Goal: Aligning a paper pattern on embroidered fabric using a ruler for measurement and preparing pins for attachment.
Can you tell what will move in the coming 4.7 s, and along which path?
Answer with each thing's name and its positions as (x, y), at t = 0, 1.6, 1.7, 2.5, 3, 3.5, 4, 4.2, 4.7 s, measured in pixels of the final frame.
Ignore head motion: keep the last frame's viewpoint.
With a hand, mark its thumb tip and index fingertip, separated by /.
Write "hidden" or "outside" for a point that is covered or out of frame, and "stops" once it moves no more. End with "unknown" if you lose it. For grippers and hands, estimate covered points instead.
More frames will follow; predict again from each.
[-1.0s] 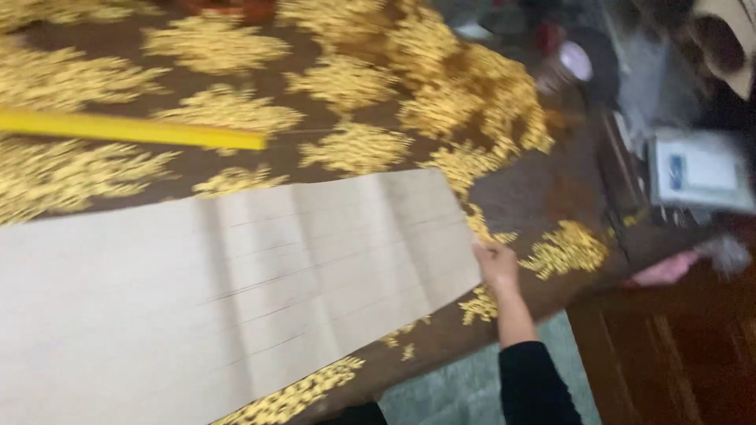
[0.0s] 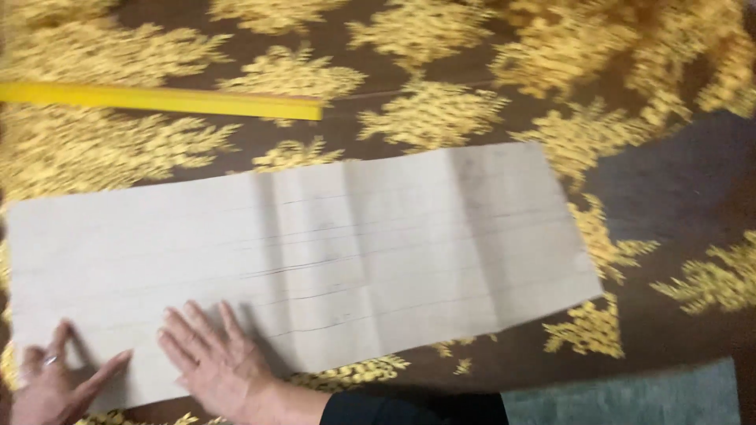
gold embroidered sheer fabric: (354, 136) (354, 136) (354, 136) (354, 136) (354, 136) (354, 136) (534, 123) (537, 124) (562, 121)
right hand: (173, 385)/(153, 335) (446, 243)/(470, 206) unknown

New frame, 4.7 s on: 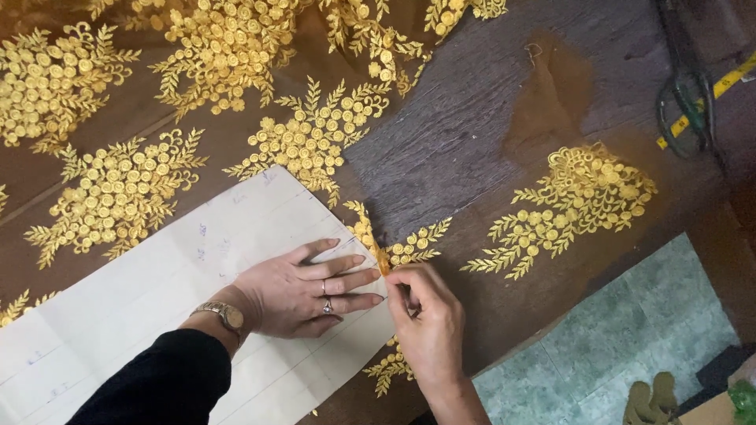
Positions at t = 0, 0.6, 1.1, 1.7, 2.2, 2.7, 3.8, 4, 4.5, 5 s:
right hand: (390, 282)/(389, 287) (386, 288)/(384, 286) (384, 271)/(381, 262) (376, 274)/(371, 267) (372, 273)/(371, 263) (373, 276)/(370, 264) (388, 282)/(386, 277) (383, 283)/(381, 278) (399, 278)/(398, 271) (387, 285)/(385, 278)

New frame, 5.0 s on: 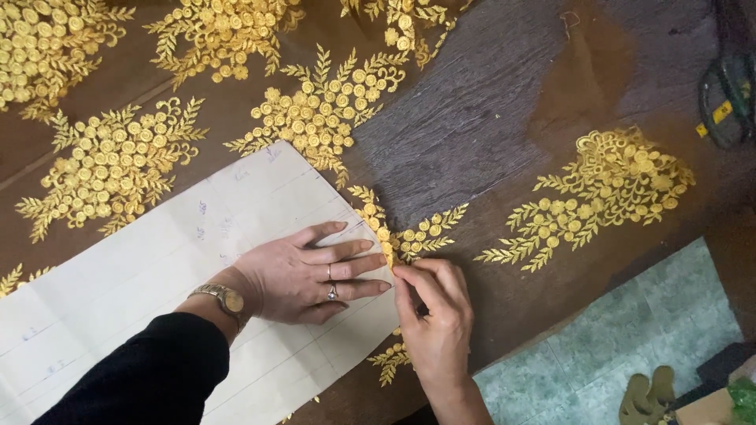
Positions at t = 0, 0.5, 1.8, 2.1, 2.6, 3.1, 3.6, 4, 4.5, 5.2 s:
right hand: (397, 275)/(395, 267) (401, 274)/(398, 263) (421, 265)/(420, 254) (423, 267)/(421, 253) (436, 272)/(430, 255) (416, 276)/(419, 262) (407, 281)/(404, 268) (400, 283)/(399, 270) (397, 282)/(392, 270) (395, 283)/(389, 273)

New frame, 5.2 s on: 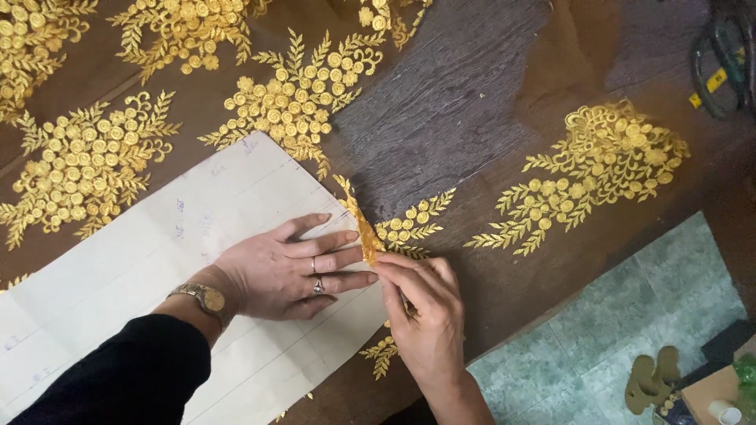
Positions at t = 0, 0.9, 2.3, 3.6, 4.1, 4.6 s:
left hand: (331, 305)/(372, 277) (332, 302)/(373, 275) (332, 298)/(372, 275) (330, 300)/(372, 279) (327, 302)/(328, 283) (326, 296)/(334, 275)
right hand: (381, 273)/(374, 263) (378, 276)/(372, 267) (431, 279)/(435, 259) (378, 325)/(391, 267) (305, 260)/(307, 221) (292, 279)/(304, 221)

